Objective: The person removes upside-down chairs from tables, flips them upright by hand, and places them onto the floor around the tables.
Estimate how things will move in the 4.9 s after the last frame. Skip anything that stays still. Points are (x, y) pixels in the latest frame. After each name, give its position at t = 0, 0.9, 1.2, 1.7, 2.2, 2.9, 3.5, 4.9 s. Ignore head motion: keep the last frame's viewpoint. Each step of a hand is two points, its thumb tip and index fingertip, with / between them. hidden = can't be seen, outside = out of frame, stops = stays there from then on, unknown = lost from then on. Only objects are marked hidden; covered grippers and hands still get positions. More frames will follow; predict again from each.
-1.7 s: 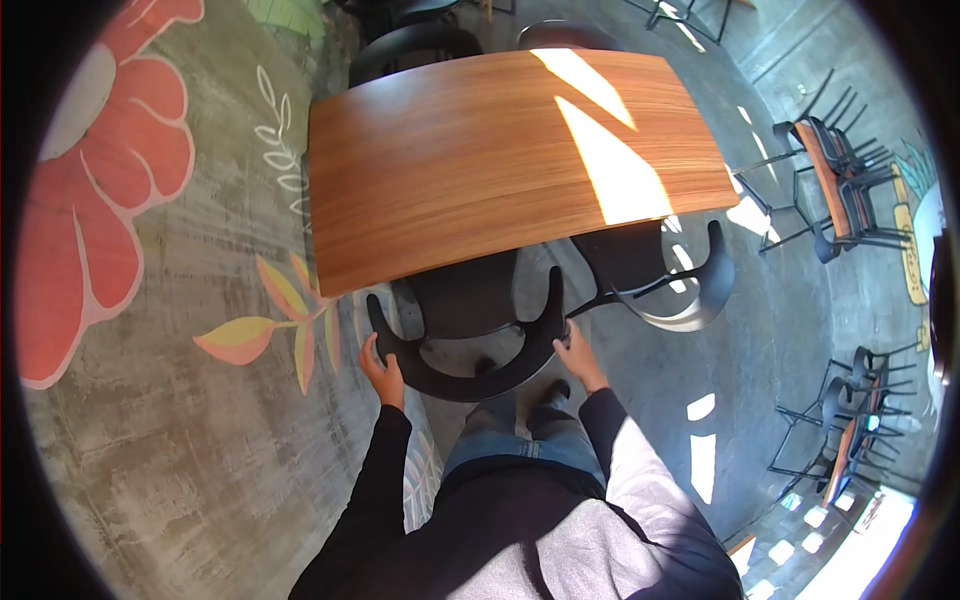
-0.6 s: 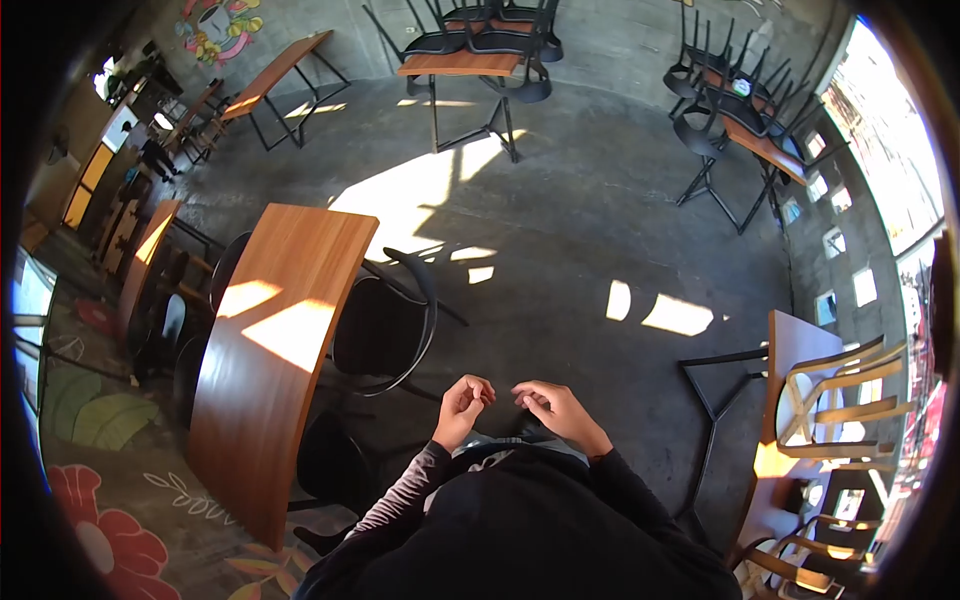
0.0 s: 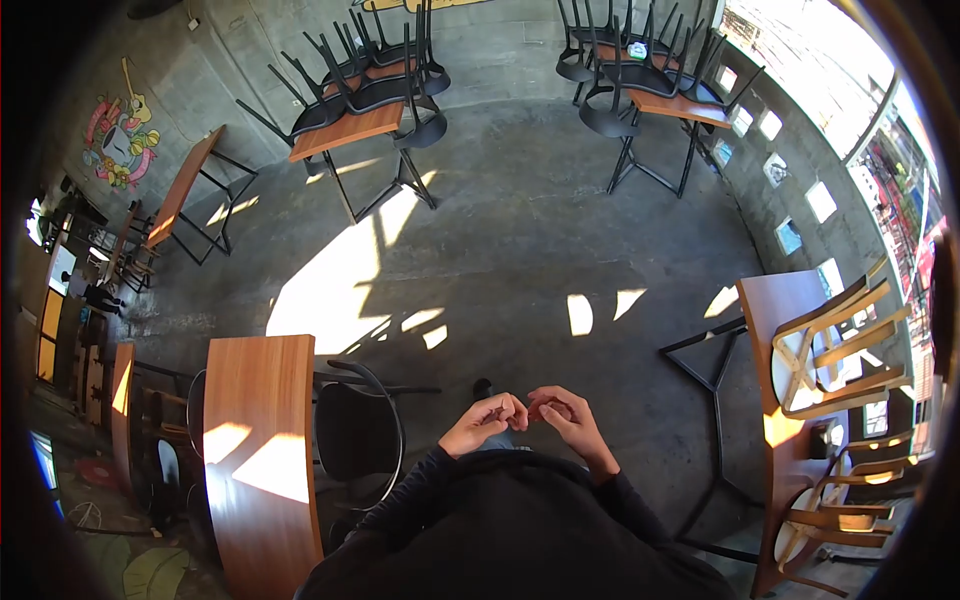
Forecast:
black plastic chair with curved backrest: (384, 94) (384, 94) (384, 94) (384, 94) (384, 94) (384, 94) (388, 91) (452, 52)
left hand: (510, 425)/(500, 424) (467, 208)/(460, 212) (487, 151)/(481, 148) (455, 124)/(450, 124) (413, 92)/(410, 90) (403, 70)/(399, 70) (394, 76)/(393, 72) (421, 26)/(414, 32)
right hand: (542, 407)/(532, 396) (485, 218)/(476, 210) (504, 152)/(494, 146) (467, 121)/(458, 118) (417, 77)/(411, 75) (414, 66)/(413, 62) (404, 80)/(408, 83) (514, 106)/(525, 105)

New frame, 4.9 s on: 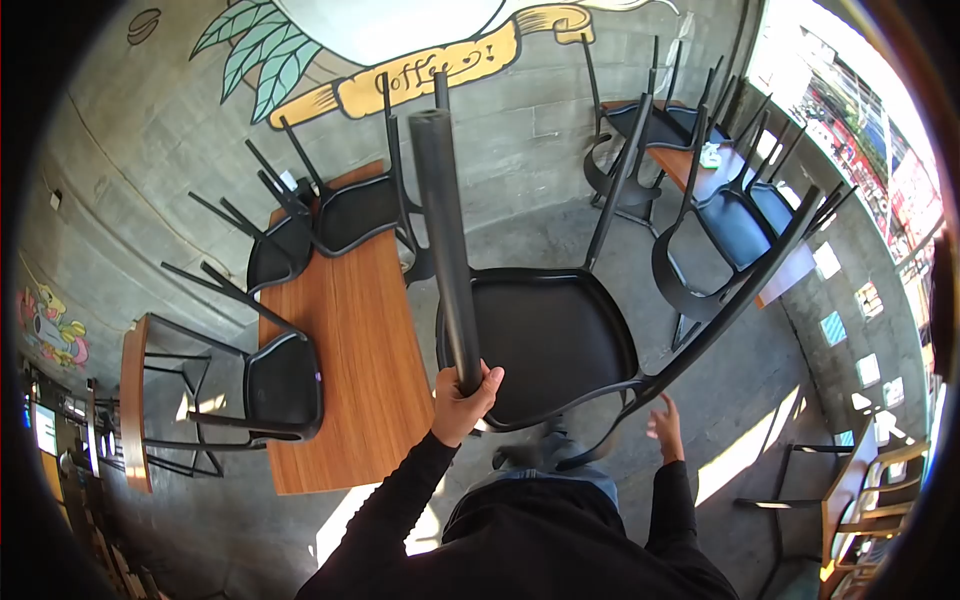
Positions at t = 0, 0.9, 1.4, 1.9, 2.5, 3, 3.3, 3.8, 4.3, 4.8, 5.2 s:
black plastic chair with curved backrest: (543, 342) (590, 324) (619, 361) (617, 318) (584, 341) (547, 349) (516, 360) (495, 370) (487, 353) (458, 357) (459, 358)
left hand: (499, 368)/(486, 396) (673, 312)/(638, 322) (582, 272)/(567, 289) (485, 217)/(482, 227) (498, 276)/(511, 291) (496, 301)/(489, 306) (456, 310)/(453, 312) (436, 341)/(424, 332) (462, 343)/(452, 334) (523, 374)/(512, 352) (511, 378)/(506, 352)
right hand: (651, 412)/(659, 394) (634, 353)/(613, 344) (669, 388)/(652, 383) (806, 418)/(791, 400) (734, 341)/(710, 326) (655, 326)/(640, 320) (610, 332)/(594, 335) (573, 357)/(571, 348) (559, 350)/(559, 344) (520, 353)/(520, 344) (516, 349)/(514, 339)

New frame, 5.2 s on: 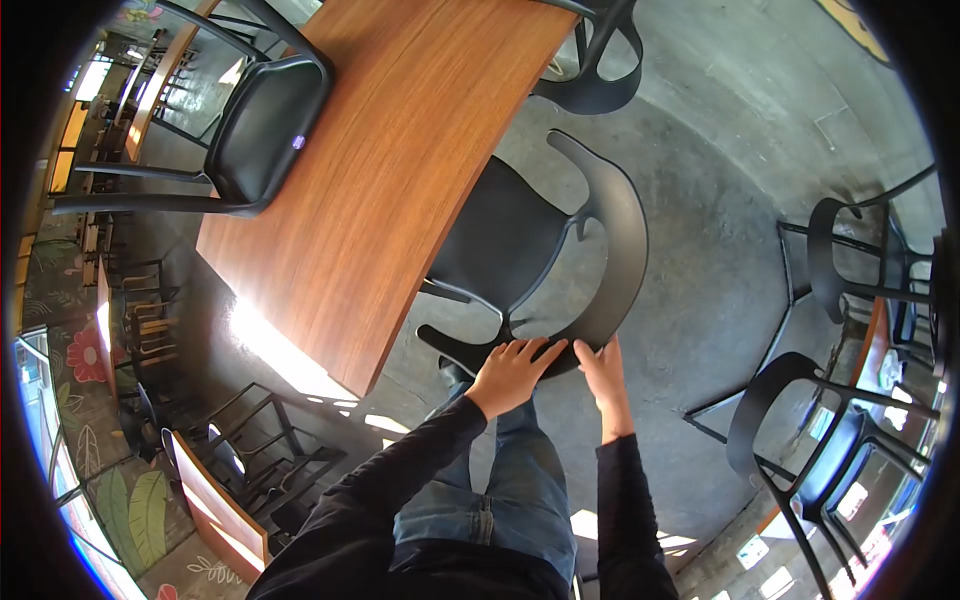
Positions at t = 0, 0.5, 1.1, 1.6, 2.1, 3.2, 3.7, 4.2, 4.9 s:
black plastic chair with curved backrest: (597, 52) (597, 52) (597, 52) (597, 52) (597, 52) (597, 52) (597, 52) (597, 52) outside
left hand: (535, 369)/(564, 339) (450, 477)/(470, 460) (350, 575)/(359, 571) outside outside (855, 490)/(828, 479) (906, 396)/(903, 378) (909, 147)/(876, 100) (879, 215)/(857, 186)
right hand: (579, 341)/(592, 320) (491, 469)/(486, 461) (364, 594)/(360, 579) outside outside (867, 507)/(894, 422) (880, 397)/(881, 343) unknown

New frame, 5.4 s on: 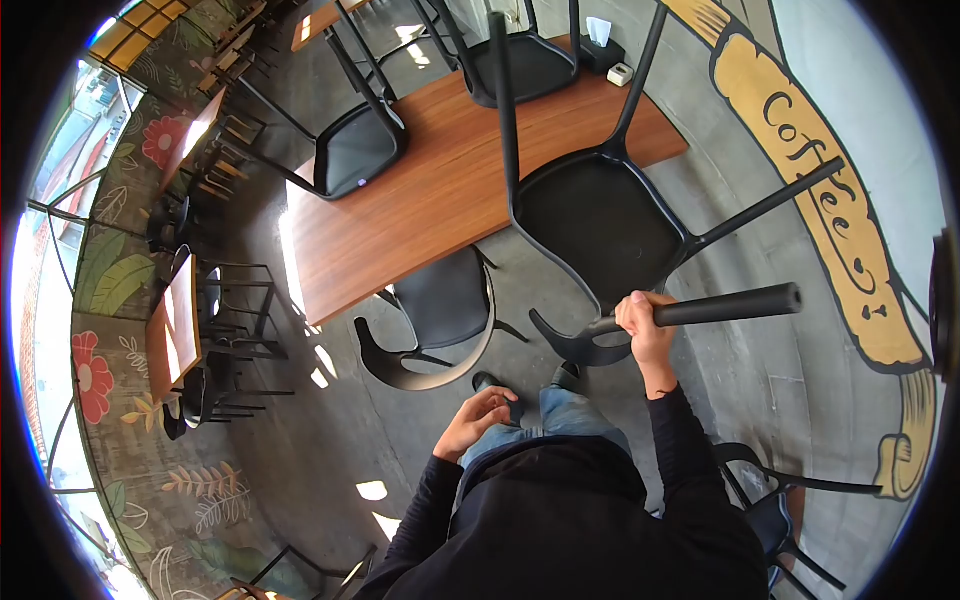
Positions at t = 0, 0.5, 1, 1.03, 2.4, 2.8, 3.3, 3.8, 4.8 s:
black plastic chair with curved backrest: (603, 228) (621, 306) (628, 360) (626, 360) (581, 366) (591, 361) (611, 357) (614, 348) (586, 264)
left hand: (509, 411)/(516, 401) (518, 389)/(518, 385) (513, 433)/(513, 421) (511, 433)/(510, 421) (601, 414)/(593, 409) (607, 408)/(609, 392) (521, 433)/(503, 422) (557, 438)/(556, 433) (565, 361)/(559, 353)
right hand: (636, 290)/(640, 327) (684, 438)/(679, 463) (758, 462)/(741, 480) (757, 461)/(741, 478) (605, 412)/(605, 397) (615, 396)/(622, 371) (662, 372)/(666, 356) (674, 355)/(673, 330) (669, 243)/(664, 227)

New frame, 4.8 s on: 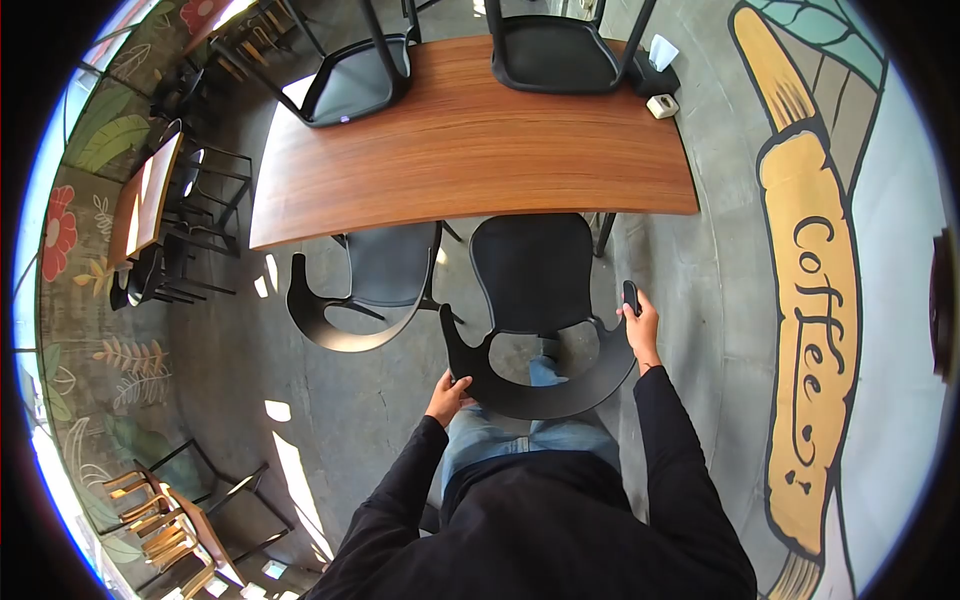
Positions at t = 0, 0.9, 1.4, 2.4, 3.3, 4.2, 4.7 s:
black plastic chair with curved backrest: (534, 285) (562, 265) (558, 265) (532, 238) stops
left hand: (468, 378)/(468, 366) (507, 294)/(501, 283) (502, 284)/(489, 272) (447, 368)/(445, 350) (322, 511)/(324, 511) (258, 521)/(257, 521) (197, 463)/(198, 468)
right hand: (626, 305)/(628, 287) (643, 243)/(644, 229) (641, 245)/(646, 231) (593, 246)/(582, 243) (318, 463)/(312, 465) (226, 476)/(227, 482) (172, 415)/(171, 422)

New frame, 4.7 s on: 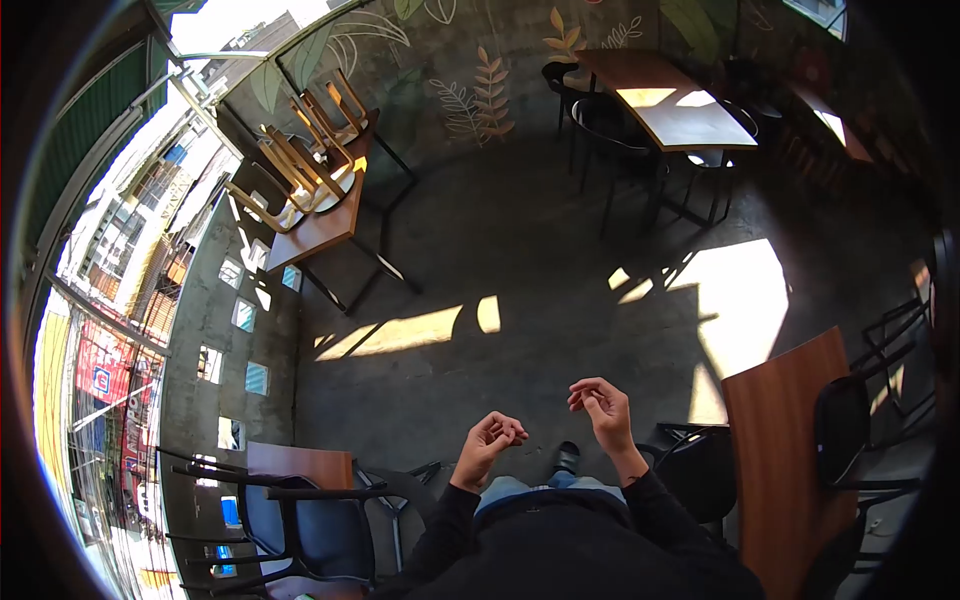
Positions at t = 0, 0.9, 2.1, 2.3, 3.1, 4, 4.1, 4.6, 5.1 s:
left hand: (514, 434)/(507, 434) (573, 241)/(572, 239) (660, 158)/(663, 160) (677, 151)/(678, 153) (780, 197)/(782, 199) (818, 175)/(819, 178) (816, 175)/(818, 178) (852, 187)/(853, 188) (890, 230)/(890, 233)
right hand: (585, 393)/(572, 388) (630, 251)/(624, 245) (696, 206)/(692, 201) (713, 175)/(707, 170) (798, 247)/(795, 244) (829, 210)/(826, 208) (830, 207)/(827, 204) (888, 229)/(887, 227) (926, 293)/(932, 291)

